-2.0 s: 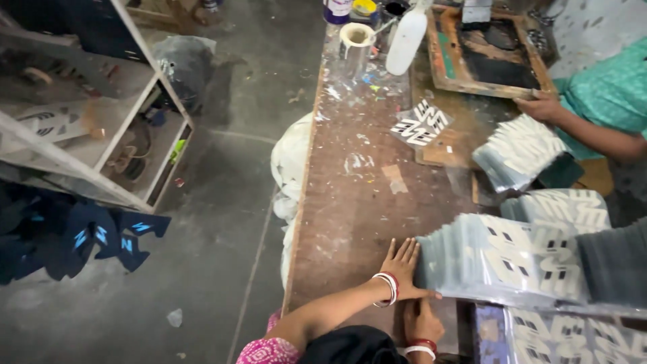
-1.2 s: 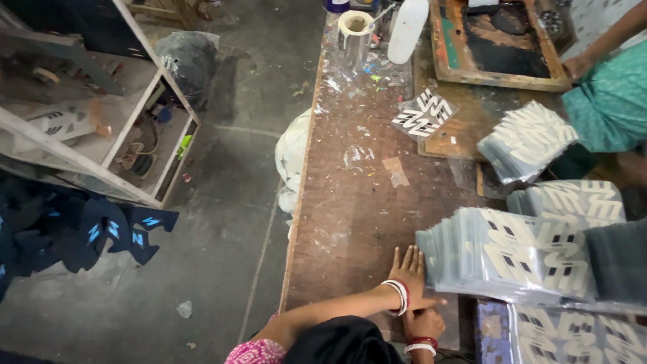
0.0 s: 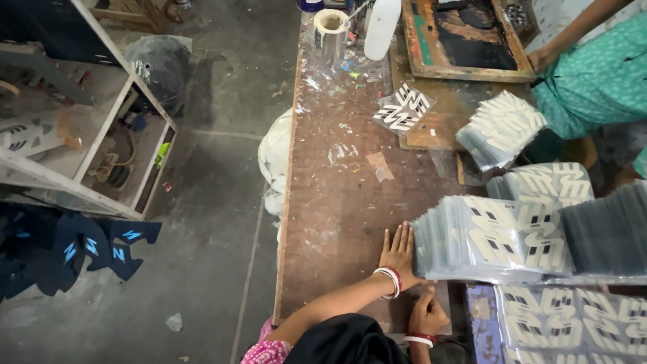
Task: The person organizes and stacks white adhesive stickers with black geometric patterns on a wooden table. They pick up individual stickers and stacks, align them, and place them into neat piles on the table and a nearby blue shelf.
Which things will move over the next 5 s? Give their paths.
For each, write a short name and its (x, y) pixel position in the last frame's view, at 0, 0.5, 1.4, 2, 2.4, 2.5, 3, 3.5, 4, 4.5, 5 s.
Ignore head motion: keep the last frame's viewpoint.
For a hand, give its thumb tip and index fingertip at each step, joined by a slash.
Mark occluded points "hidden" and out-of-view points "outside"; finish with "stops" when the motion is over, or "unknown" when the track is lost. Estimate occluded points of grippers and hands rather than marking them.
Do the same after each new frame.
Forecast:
left hand: (434, 283)/(409, 227) (427, 280)/(411, 228) (425, 276)/(413, 229) (427, 281)/(412, 231) (426, 281)/(408, 228) (426, 281)/(408, 228) (421, 276)/(408, 228) (417, 273)/(410, 236) (412, 268)/(411, 252) (410, 269)/(407, 266) (407, 271)/(407, 267)
right hand: (430, 287)/(424, 296) (424, 284)/(418, 293) (425, 282)/(422, 286) (422, 283)/(422, 289) (417, 285)/(419, 291) (418, 284)/(418, 291) (418, 278)/(420, 285) (420, 275)/(422, 279) stops

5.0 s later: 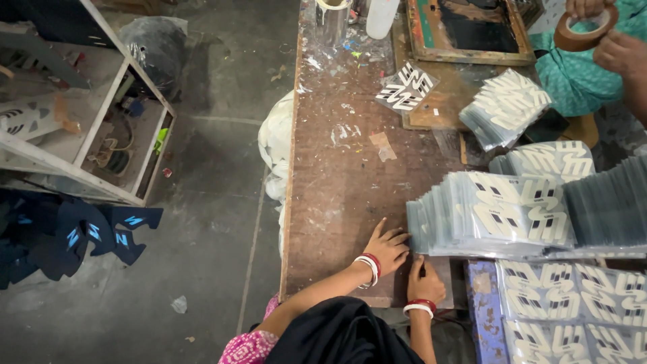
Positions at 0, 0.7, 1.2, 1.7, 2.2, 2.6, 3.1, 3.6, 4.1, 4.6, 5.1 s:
left hand: (405, 255)/(405, 251) (405, 258)/(410, 242) (408, 256)/(409, 233) (409, 249)/(409, 216) (412, 239)/(419, 197) (407, 211)/(409, 202) (404, 205)/(411, 203) (407, 204)/(414, 202) (417, 220)/(417, 200) (415, 227)/(414, 201) (415, 228)/(415, 203)
right hand: (419, 256)/(421, 266) (414, 249)/(421, 263) (420, 245)/(426, 264) (416, 241)/(421, 264) (418, 248)/(420, 270) (416, 243)/(419, 262) (418, 242)/(420, 266) (415, 243)/(419, 266) (413, 244)/(420, 266) (415, 251)/(418, 263) (422, 245)/(417, 263)

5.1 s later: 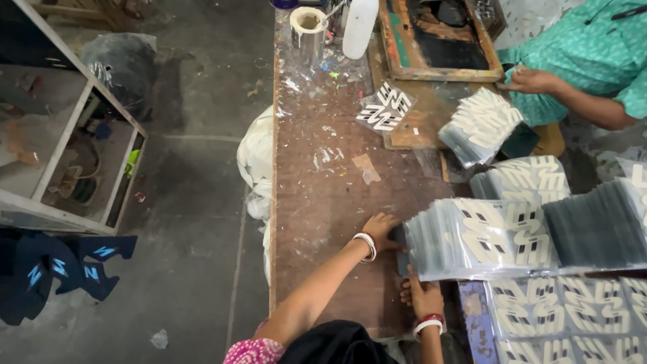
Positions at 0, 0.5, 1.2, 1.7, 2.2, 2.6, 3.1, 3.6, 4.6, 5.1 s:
left hand: (402, 249)/(400, 223) (400, 252)/(400, 224) (268, 193)/(253, 207) (275, 187)/(270, 209) stops
right hand: (410, 268)/(406, 286) (402, 269)/(406, 288) (408, 264)/(407, 289) (396, 264)/(403, 291) (399, 263)/(404, 289) stops

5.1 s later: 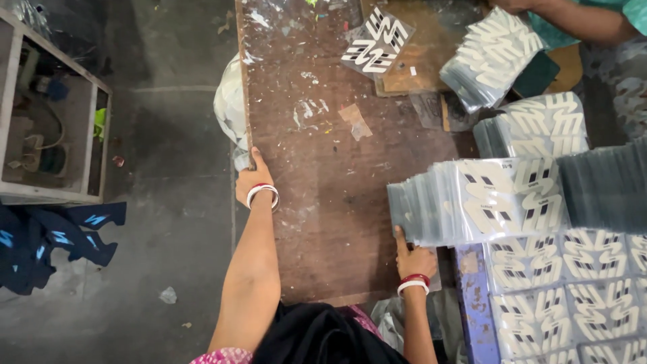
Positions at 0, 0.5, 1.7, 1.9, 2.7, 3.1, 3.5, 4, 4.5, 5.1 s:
clear sticker sheet with white and black logos: (377, 41) (377, 41) (377, 41) (377, 41) (377, 41) (377, 41) (377, 41) (377, 44) (354, 93) (360, 195)
left hand: (255, 148)/(254, 175) (255, 147)/(254, 174) (256, 144)/(253, 168) (256, 143)/(252, 167) (258, 139)/(255, 163) (259, 140)/(259, 166) (260, 143)/(257, 166) (260, 145)/(257, 165) (264, 140)/(261, 164) (275, 141)/(267, 161)
right hand: (396, 229)/(402, 255) (395, 230)/(400, 257) (392, 231)/(397, 254) (395, 231)/(396, 252) (378, 239)/(380, 261) (349, 123)/(343, 123) (367, 74)/(361, 72) (368, 74)/(360, 75) (372, 123)/(377, 127) (392, 251)/(396, 238)

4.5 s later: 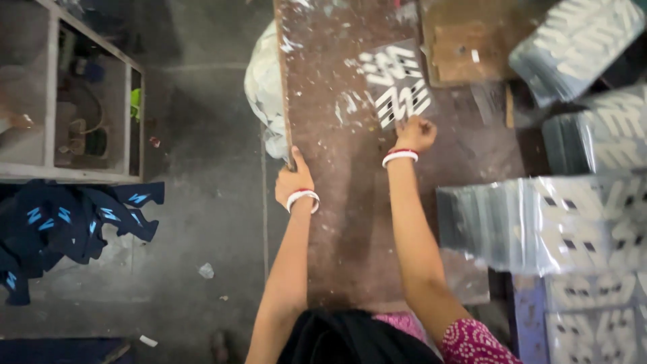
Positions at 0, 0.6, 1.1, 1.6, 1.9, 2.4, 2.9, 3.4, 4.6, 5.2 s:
clear sticker sheet with white and black logos: (395, 84) (409, 217) (500, 338) (480, 329) outside outside outside outside outside outside
left hand: (296, 149)/(294, 172) (308, 148)/(299, 167) (311, 145)/(303, 160) (306, 140)/(296, 158) (289, 136)/(278, 137) (477, 361)/(476, 334) outside outside outside outside
right hand: (416, 114)/(421, 119) (452, 285)/(456, 269) outside outside outside outside outside outside outside outside

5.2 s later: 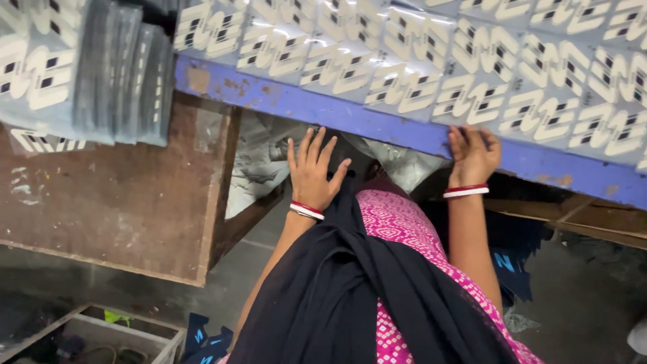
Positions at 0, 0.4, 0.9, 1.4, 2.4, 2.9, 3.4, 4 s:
clear sticker sheet with white and black logos: (477, 75) (486, 79) (491, 77) (501, 78) (520, 86) (520, 79) outside outside
left hand: (347, 161)/(333, 138) (309, 140)/(297, 119) (283, 79)/(248, 45) (288, 93)/(259, 51) (269, 63)/(245, 30) (257, 67)/(233, 30) (163, 160)/(150, 159) (129, 174)/(112, 195)
right hand: (471, 129)/(484, 129) (481, 135)/(493, 137) (492, 137)/(502, 138) (504, 139)/(504, 139) (533, 138)/(525, 137) (537, 121)/(541, 122) outside outside

